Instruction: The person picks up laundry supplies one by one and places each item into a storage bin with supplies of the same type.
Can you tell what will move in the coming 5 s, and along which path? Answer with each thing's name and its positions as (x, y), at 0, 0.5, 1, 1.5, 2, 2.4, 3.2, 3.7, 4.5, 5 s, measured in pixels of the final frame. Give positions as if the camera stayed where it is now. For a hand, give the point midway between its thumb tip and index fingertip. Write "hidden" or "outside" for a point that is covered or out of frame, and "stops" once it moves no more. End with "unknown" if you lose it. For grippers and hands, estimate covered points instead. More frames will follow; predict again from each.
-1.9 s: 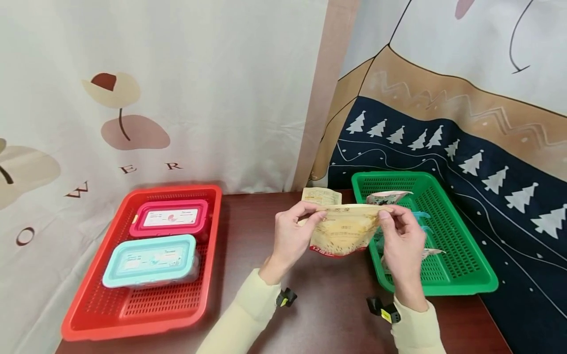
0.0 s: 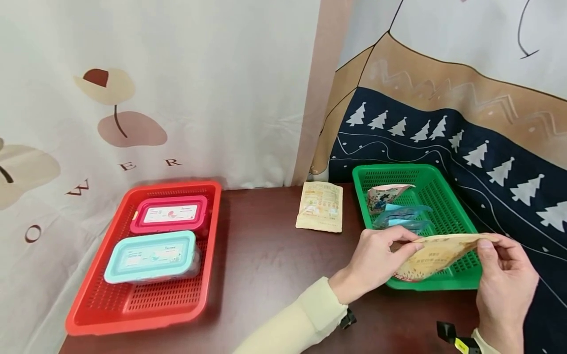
yellow stand-up laundry pouch: (434, 257) (435, 255) (423, 258) (418, 261) stops
left hand: (417, 245) (419, 245) (404, 249) (397, 253) (394, 252) (369, 246) (305, 233) (279, 230) (263, 230) (266, 231)
right hand: (476, 236) (475, 237) (457, 241) (448, 247) (453, 242) (458, 239) (433, 240) (354, 237) (309, 222) (311, 223)

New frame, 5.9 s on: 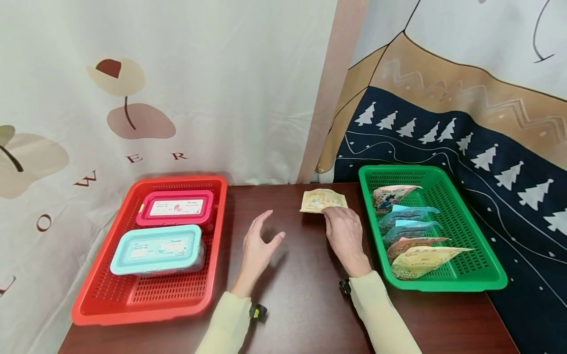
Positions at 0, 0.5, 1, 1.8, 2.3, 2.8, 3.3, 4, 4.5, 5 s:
yellow stand-up laundry pouch: (322, 202) (312, 225) (314, 234) (317, 235) (328, 232) (348, 234) (386, 241) (431, 258) (453, 260) (444, 261)
left hand: (270, 222) (282, 215) (289, 223) (292, 225) (302, 225) (321, 227) (361, 231) (413, 254) (428, 258) (421, 260)
right hand: (317, 213) (313, 212) (315, 213) (325, 229) (338, 224) (361, 223) (404, 228) (448, 242) (471, 247) (462, 252)

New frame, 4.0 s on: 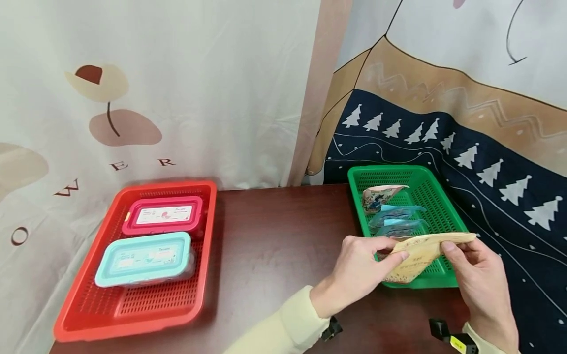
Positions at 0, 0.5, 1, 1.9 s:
yellow stand-up laundry pouch: (419, 256) (440, 257) (432, 258) (427, 264)
left hand: (402, 252) (417, 256) (410, 258) (401, 265)
right hand: (436, 239) (457, 243) (449, 249) (451, 258)

